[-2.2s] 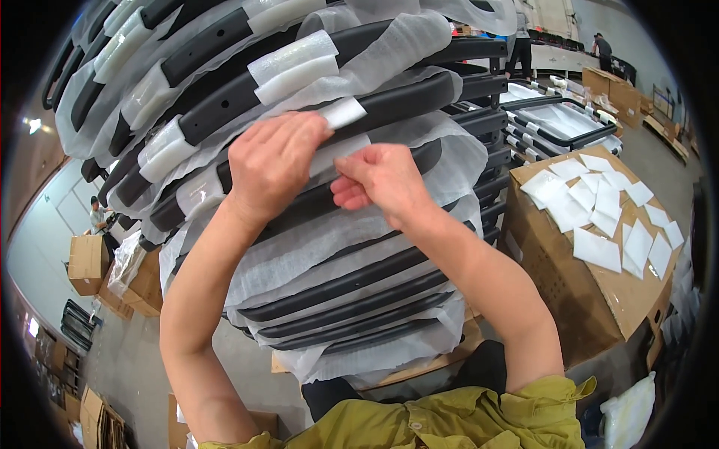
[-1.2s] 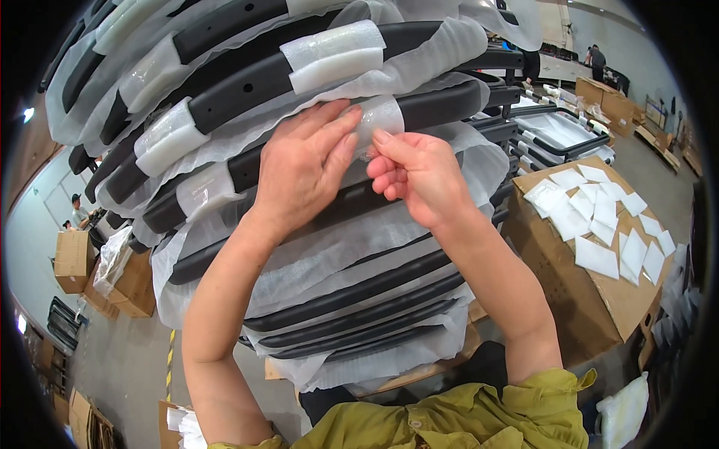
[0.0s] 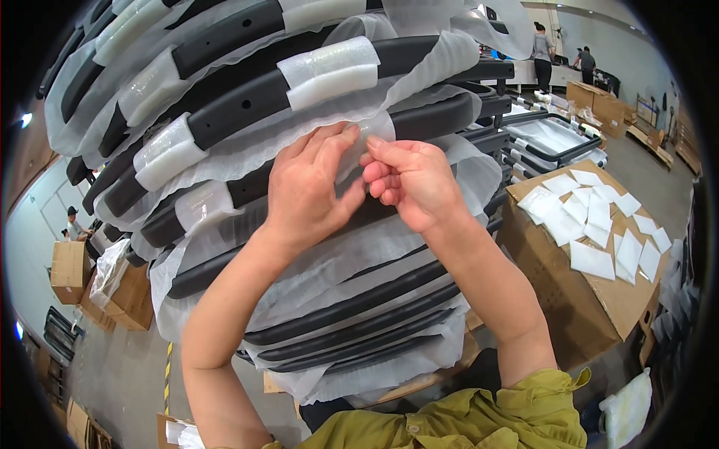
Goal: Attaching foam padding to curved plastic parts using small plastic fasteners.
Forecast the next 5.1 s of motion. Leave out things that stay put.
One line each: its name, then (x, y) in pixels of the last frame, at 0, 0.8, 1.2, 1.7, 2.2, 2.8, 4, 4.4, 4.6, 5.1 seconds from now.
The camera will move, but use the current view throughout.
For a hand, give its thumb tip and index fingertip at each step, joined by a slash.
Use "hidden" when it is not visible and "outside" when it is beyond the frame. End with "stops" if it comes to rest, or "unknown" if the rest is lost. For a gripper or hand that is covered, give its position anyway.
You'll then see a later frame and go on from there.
white foam sheet: (372, 131) (359, 141) stops
white foam sheet: (592, 260) (592, 260) (593, 260) (584, 268) (589, 270) (591, 302) (318, 279) (276, 251) (274, 254) (271, 245)
left hand: (352, 167)/(355, 135) (329, 122)/(314, 109) (313, 121)/(308, 96) (303, 130)/(309, 108) (577, 256)/(581, 247) (574, 232)/(576, 245) (248, 229)/(242, 239) (248, 226)/(249, 222) (236, 233)/(236, 227) (255, 276)/(242, 259)
right hand: (376, 137)/(368, 157) (509, 265)/(510, 265) (576, 276)/(579, 263) (575, 293)/(574, 282) (576, 302)/(577, 286) (582, 350)/(588, 346) (334, 292)/(326, 283) (285, 285)/(279, 276) (285, 306)/(285, 308) (274, 298)/(282, 311)

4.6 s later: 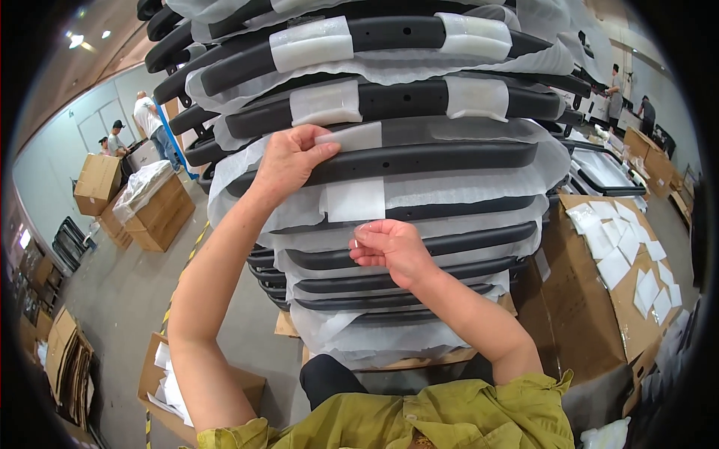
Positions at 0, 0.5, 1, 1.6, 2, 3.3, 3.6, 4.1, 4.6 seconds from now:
white foam sheet: (355, 183) (356, 171) (360, 157) (332, 169) stops
large cardboard box: (603, 281) (603, 281) (603, 281) (603, 281) (603, 281) (601, 303) (598, 303) (575, 323) (606, 310)
white foam sheet: (674, 295) (674, 295) (674, 295) (674, 295) (674, 295) (671, 318) (670, 322) (671, 333) (674, 353)
left hand: (335, 147)/(332, 143) (344, 191)/(340, 169) (334, 191)/(342, 154) (302, 133)/(290, 126) unknown
right hand: (360, 231)/(356, 234) (358, 216)/(359, 232) (357, 148)/(341, 171) (555, 302)/(553, 297) (669, 353)/(668, 353) (678, 320)/(680, 327) (676, 323)/(678, 329) (676, 339)/(676, 340) unknown

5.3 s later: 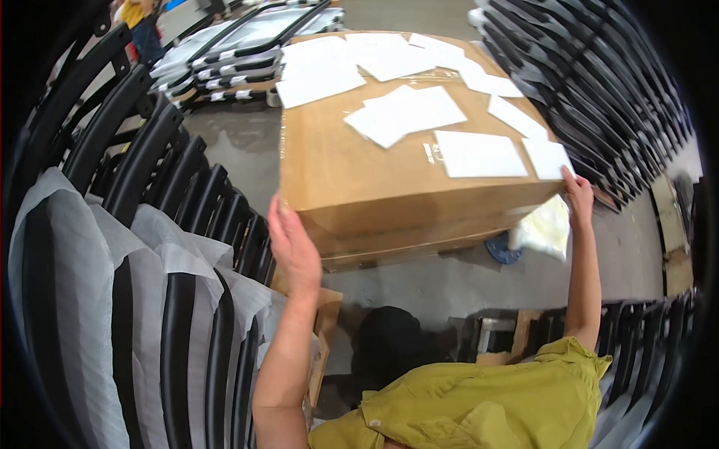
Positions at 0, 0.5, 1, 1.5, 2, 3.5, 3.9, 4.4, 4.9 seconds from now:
large cardboard box: (410, 152) (422, 179) (436, 192) stops
white foam sheet: (547, 158) (560, 227) (571, 257) (600, 217) (614, 232) (96, 385) (83, 389) hidden hidden
left hand: (286, 208)/(278, 195) (256, 191)/(257, 181) (283, 291)/(265, 263) (277, 360)/(269, 341) (506, 280)/(522, 236) unknown
right hand: (561, 169)/(560, 180) (572, 234)/(579, 246) (579, 253)/(581, 272) (616, 216)/(617, 214) (623, 239)/(624, 241) (140, 419)/(131, 402) (134, 413)/(131, 407) (96, 405)/(110, 402) (76, 417)/(109, 435)

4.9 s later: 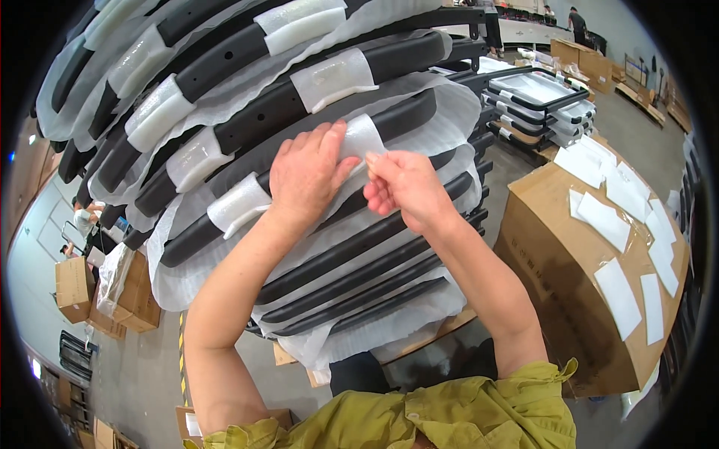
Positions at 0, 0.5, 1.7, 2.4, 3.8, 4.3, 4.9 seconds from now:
white foam sheet: (653, 308) (653, 308) (657, 308) (505, 265) (489, 246) (484, 231) (490, 223)
left hand: (351, 163)/(342, 124) (348, 153)/(337, 131) (286, 124)/(299, 107) (494, 278)/(492, 278) (475, 246)/(485, 249) (473, 240)/(479, 241) (483, 241)/(488, 249)
right hand: (370, 153)/(371, 180) (377, 119)/(361, 154) (661, 315)/(668, 316) (552, 262)/(555, 236) (487, 323)/(487, 319) (504, 317)/(502, 305) (509, 304)/(522, 288)

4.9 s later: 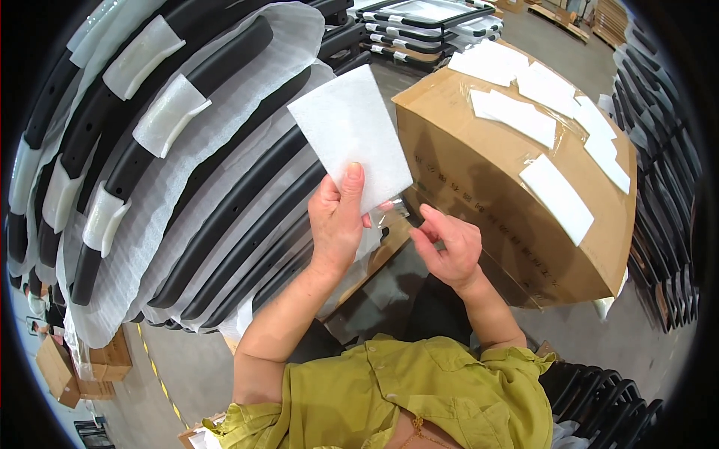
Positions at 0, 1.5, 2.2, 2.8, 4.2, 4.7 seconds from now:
white foam sheet: (351, 139) (379, 165) (379, 175) (324, 129) (340, 165) (264, 197)
left hand: (352, 164)/(367, 171) (368, 172)/(382, 183) (366, 173)/(376, 183) (334, 162)/(350, 160) (273, 259)/(254, 235) (160, 196)/(171, 189)
right hand: (416, 228)/(423, 207) (401, 245)/(403, 239) (420, 256)/(415, 255) (426, 210)/(419, 226) (351, 201)/(336, 189) (282, 224)/(273, 212)

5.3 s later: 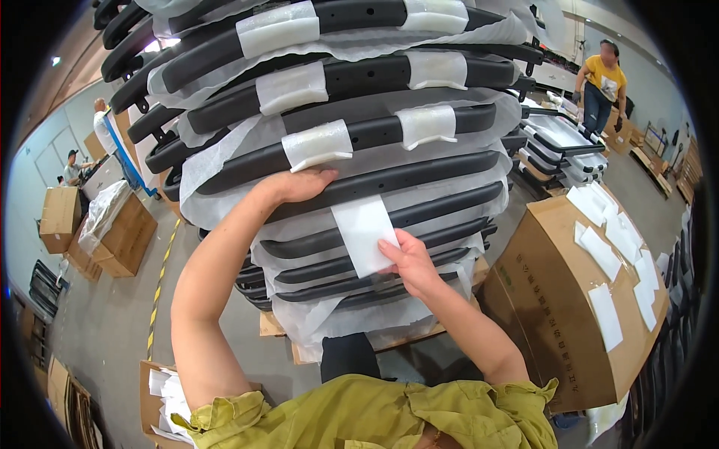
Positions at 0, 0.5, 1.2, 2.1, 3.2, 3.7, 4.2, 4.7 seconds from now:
white foam sheet: (366, 233) (355, 218) (348, 199) (352, 181) (348, 192) stops
white foam sheet: (606, 317) (606, 317) (606, 317) (606, 317) (606, 313) (576, 297) (474, 308) (468, 316)
left hand: (337, 173)/(331, 175) (327, 174)/(332, 171) (318, 190)/(315, 183) (334, 203)/(341, 176) (285, 168)/(285, 156) (447, 291)/(456, 265) (468, 317)/(475, 310) (460, 323)/(464, 321)
right hand: (380, 242)/(374, 238) (363, 248)/(359, 244) (351, 228)/(351, 240) (349, 187)/(345, 205) (608, 303)/(616, 296) (581, 300)/(581, 294) (546, 273)/(551, 255) (522, 285)/(516, 264)

